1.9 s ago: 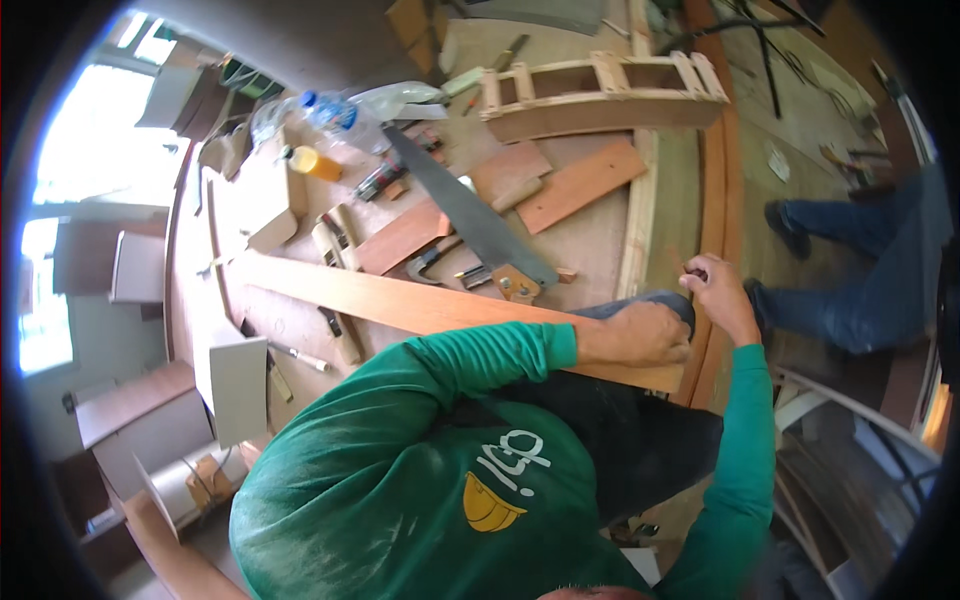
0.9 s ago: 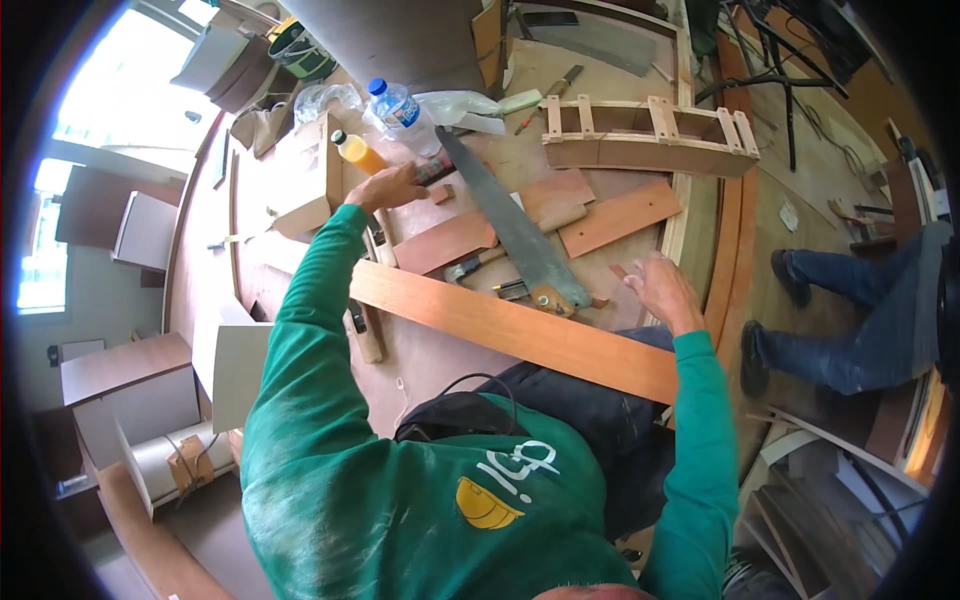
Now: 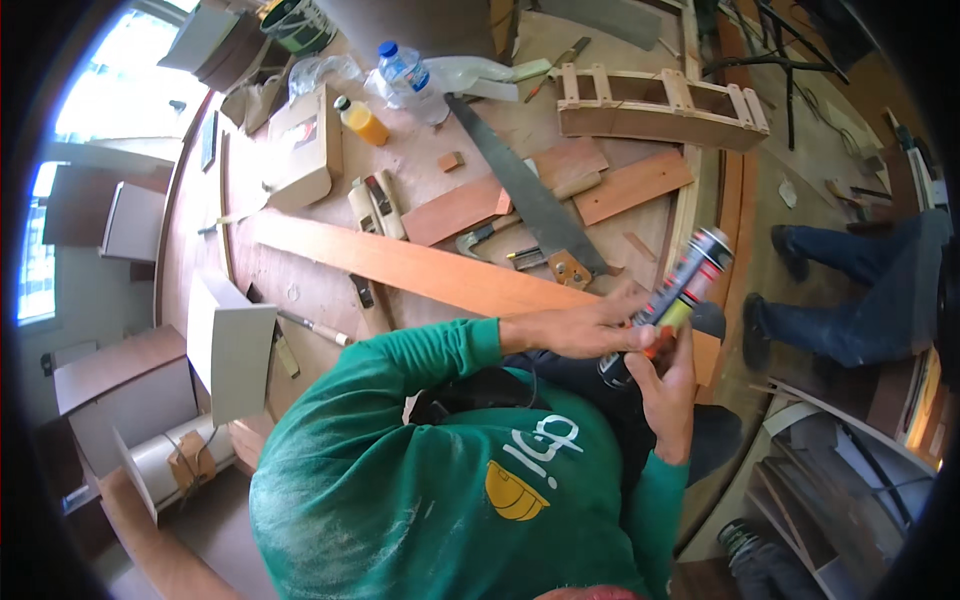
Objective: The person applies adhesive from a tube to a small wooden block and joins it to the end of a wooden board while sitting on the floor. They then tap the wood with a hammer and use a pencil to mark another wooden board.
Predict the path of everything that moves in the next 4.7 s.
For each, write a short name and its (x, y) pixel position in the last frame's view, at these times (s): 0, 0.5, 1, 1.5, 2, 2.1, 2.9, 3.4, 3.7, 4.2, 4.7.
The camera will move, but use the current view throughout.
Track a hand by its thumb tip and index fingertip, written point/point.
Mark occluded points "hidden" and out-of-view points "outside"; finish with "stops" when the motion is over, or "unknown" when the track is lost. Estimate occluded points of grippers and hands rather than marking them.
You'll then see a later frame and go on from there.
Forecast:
black and red adhesive tube: (667, 306) (624, 308) (459, 263) (453, 239) (437, 243) (425, 247) (374, 260) (373, 230) (426, 186) (438, 175) (665, 140)
hand saw with wooden handle: (533, 202) (533, 202) (528, 191) (557, 172) (560, 152) (573, 171) stops
claw hammer with wooden handle: (510, 219) (510, 219) (510, 219) (510, 219) (510, 219) (510, 219) (505, 230) (520, 198) (602, 205) (691, 334) (789, 415)
left hand: (653, 343)/(666, 304) (416, 292)/(417, 278) (468, 225)/(465, 213) (485, 258)/(467, 213) (471, 213)/(464, 207) (442, 199)/(448, 202) (348, 202)/(397, 200) (372, 169)/(386, 183) (454, 188)/(438, 161) (453, 187)/(437, 164) (660, 68)/(679, 99)
right hand: (633, 351)/(661, 304) (603, 370)/(623, 312) (549, 230)/(578, 203) (593, 203)/(599, 201) (605, 165)/(608, 163) (548, 195)/(549, 192) (510, 218)/(513, 216) (499, 203)/(494, 190) (554, 234)/(558, 193) (664, 421)/(634, 374) (659, 493)/(729, 411)

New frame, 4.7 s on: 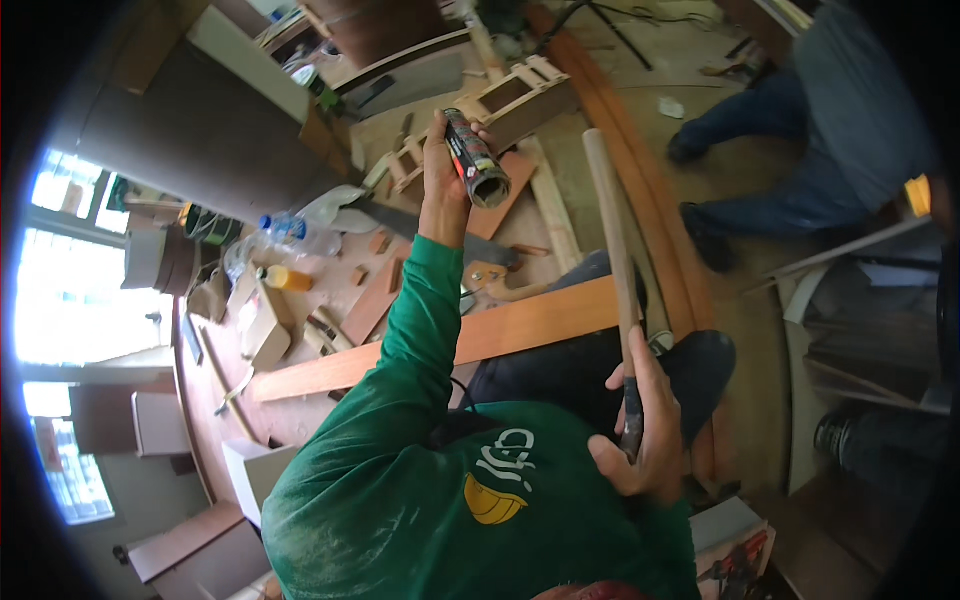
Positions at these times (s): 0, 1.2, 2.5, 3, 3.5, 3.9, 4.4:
black and red adhesive tube: (474, 157) (687, 197) (771, 382) (781, 388) (779, 377) (771, 355) (770, 332)
claw hammer with wooden handle: (622, 292) (730, 434) (627, 473) (625, 477) (625, 472) (625, 467) (621, 455)
left hand: (432, 109)/(462, 119) (665, 55)/(707, 94) (801, 305)/(864, 238) (805, 307)/(875, 242) (800, 279)/(870, 232) (789, 248)/(858, 210) (777, 226)/(849, 192)
right hand: (589, 447)/(638, 331) (685, 482)/(701, 361) (579, 438)/(628, 430) (575, 438)/(622, 427) (573, 442)/(619, 426) (576, 441)/(620, 425) (570, 441)/(609, 421)

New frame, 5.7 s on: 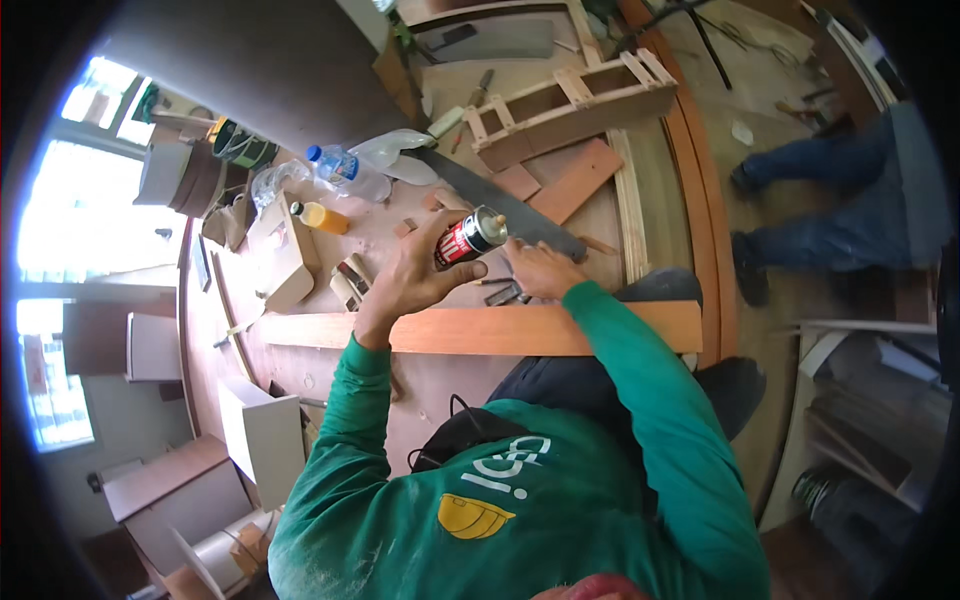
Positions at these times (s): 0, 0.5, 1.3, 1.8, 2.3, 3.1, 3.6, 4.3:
black and red adhesive tube: (459, 244) (580, 278) (594, 292) (610, 284) (618, 279) (617, 281) (642, 281) (648, 278)
claw hammer with wooden handle: (506, 294) (488, 229) stops
left hand: (486, 271)/(467, 220) (602, 311)/(596, 269) (612, 323)/(624, 279) (617, 314)/(654, 280) (621, 299)/(662, 281) (619, 311)/(660, 281) (644, 309)/(686, 283) (657, 298)/(691, 287)
right hand: (520, 264)/(515, 246) (629, 314)/(630, 272) (648, 343)/(642, 322) (675, 334)/(665, 316) (675, 337)/(663, 322) (665, 356)/(665, 341) (684, 348)/(689, 318) (680, 352)/(695, 325)

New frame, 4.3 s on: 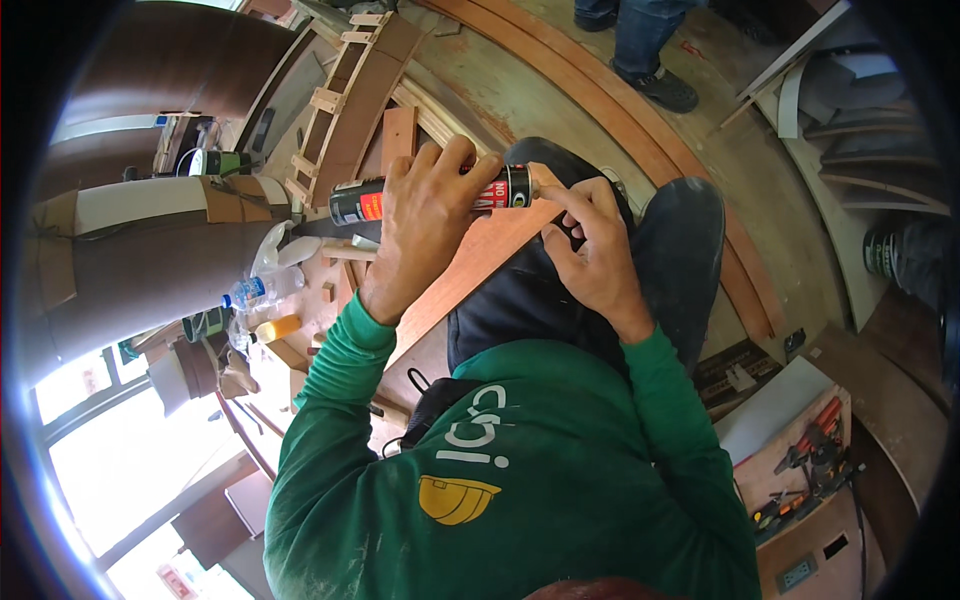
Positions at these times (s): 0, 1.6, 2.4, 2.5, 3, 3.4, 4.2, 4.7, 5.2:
black and red adhesive tube: (447, 193) (476, 228) (478, 229) (479, 228) (481, 219) (484, 218) (468, 239) stops
left hand: (481, 199)/(498, 162) (522, 248)/(488, 202) (520, 250)/(489, 207) (519, 250)/(488, 207) (512, 239)/(503, 185) (507, 231)/(519, 183) (506, 253)/(485, 208) stops
right hand: (549, 227)/(542, 190) (588, 200)/(560, 176) (600, 221)/(576, 203) (601, 223)/(578, 203) (578, 234)/(548, 211) (592, 240)/(558, 221) (591, 221)/(572, 195) (598, 238)/(574, 204) (603, 228)/(577, 192)

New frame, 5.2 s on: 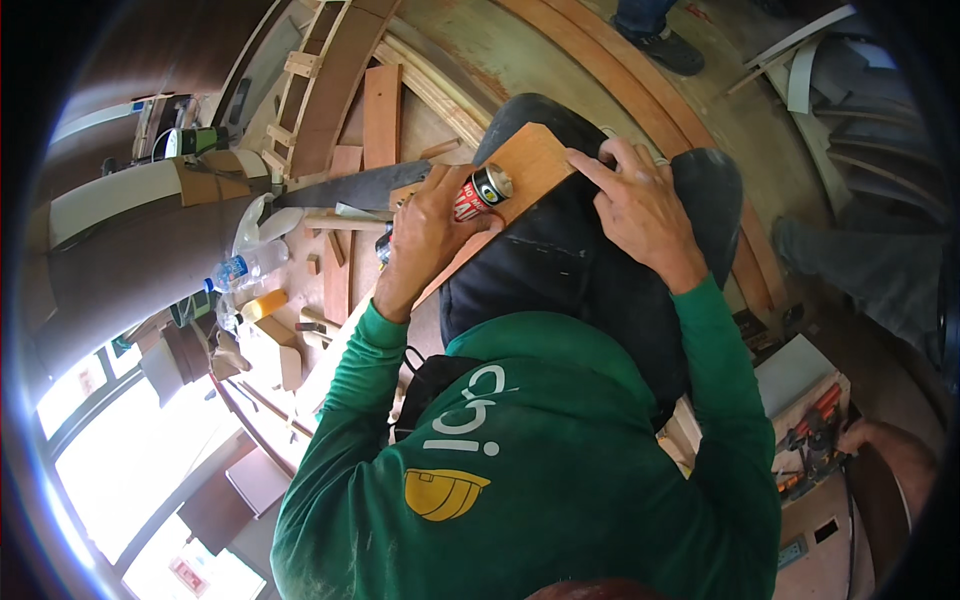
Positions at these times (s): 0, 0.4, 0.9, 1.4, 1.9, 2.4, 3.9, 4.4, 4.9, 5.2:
black and red adhesive tube: (463, 202) (466, 201) (465, 202) (458, 232) (306, 205) (295, 302) (160, 226) (182, 224) (172, 318) (174, 330)
claw hammer with wooden handle: (357, 223) (357, 223) (357, 223) (357, 223) (357, 223) (369, 221) (367, 208) (367, 266) (436, 323) (421, 324)
left hand: (500, 222)/(477, 171) (501, 220)/(479, 172) (502, 221)/(479, 172) (486, 197)/(469, 182) (227, 185)/(260, 167) (244, 297)/(259, 289) (100, 228)/(125, 205) (106, 216)/(143, 146) (138, 351)/(149, 227) (138, 356)/(150, 247)
right hand: (607, 194)/(580, 155) (608, 198)/(581, 164) (608, 186)/(580, 158) (595, 191)/(606, 120) (463, 193)/(491, 88) (429, 213)/(415, 178) (445, 238)/(448, 176) (378, 262)/(384, 187) (412, 306)/(417, 260) (399, 314)/(408, 266)

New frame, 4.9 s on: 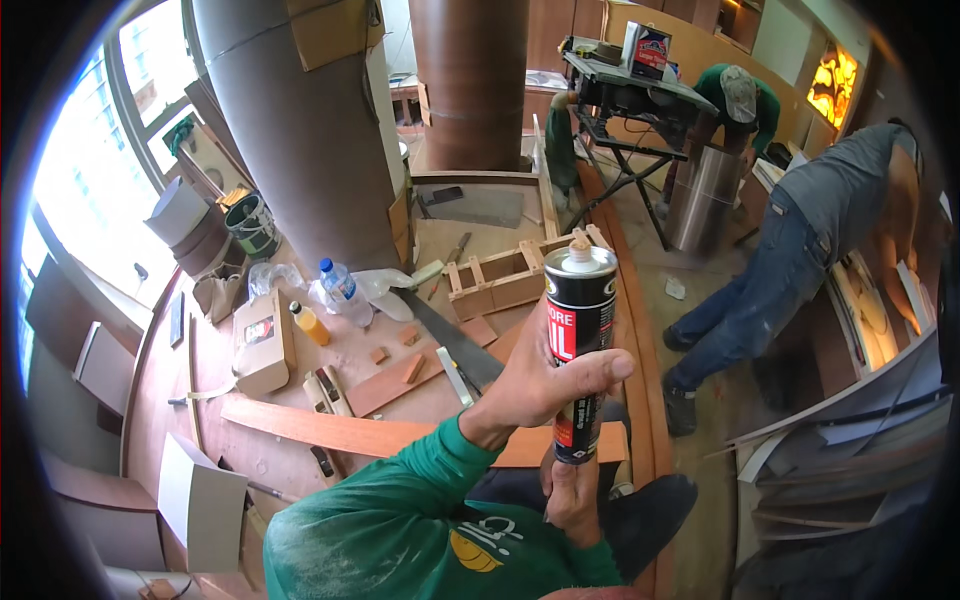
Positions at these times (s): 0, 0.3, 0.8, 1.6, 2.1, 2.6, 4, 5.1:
black and red adhesive tube: (579, 352) (563, 352) (571, 344) (557, 390) (563, 414) (525, 364) (459, 379) (460, 387)
left hand: (626, 361)/(602, 310) (615, 358)/(591, 313) (614, 340)/(599, 293) (570, 416)/(582, 379) (565, 438)/(582, 408) (548, 394)/(544, 361) (492, 387)/(475, 366) (491, 395)/(477, 372)
right hand: (558, 459)/(556, 440) (551, 457)/(548, 438) (559, 448)/(546, 440) (605, 442)/(629, 408) (604, 453)/(612, 419) (632, 455)/(629, 431) (634, 448)/(625, 431) (632, 449)/(623, 437)

